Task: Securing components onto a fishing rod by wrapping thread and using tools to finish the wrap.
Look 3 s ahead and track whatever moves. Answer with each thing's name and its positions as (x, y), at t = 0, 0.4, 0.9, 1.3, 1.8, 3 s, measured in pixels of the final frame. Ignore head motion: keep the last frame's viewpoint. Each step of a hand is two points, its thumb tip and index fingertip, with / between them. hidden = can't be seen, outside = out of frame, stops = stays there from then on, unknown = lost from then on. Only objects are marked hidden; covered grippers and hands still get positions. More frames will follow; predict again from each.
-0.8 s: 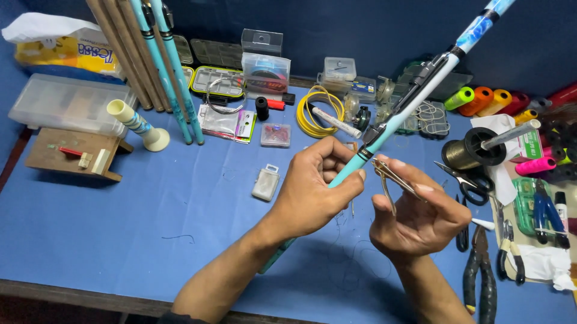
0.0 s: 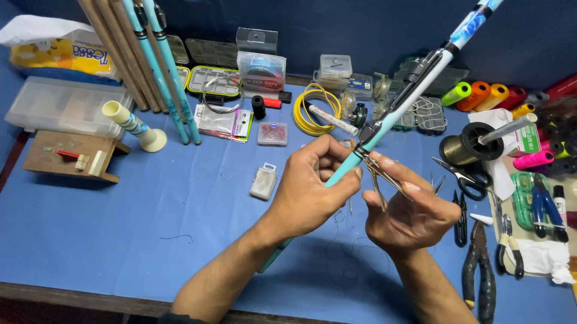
turquoise fishing rod: (382, 129) (384, 129) (383, 130) (384, 129) (386, 135) (369, 149)
metal nail clipper: (385, 179) (387, 179) (386, 179) (388, 179) (487, 171) (470, 181)
left hand: (360, 172)/(352, 168) (361, 173)/(354, 168) (359, 173)/(353, 168) (360, 174)/(353, 169) (370, 184)/(351, 169) (342, 191)/(340, 183)
right hand: (365, 198)/(414, 190) (368, 198)/(412, 192) (371, 195)/(411, 191) (375, 195)/(419, 190) (503, 183)/(533, 159) (478, 166)/(474, 172)

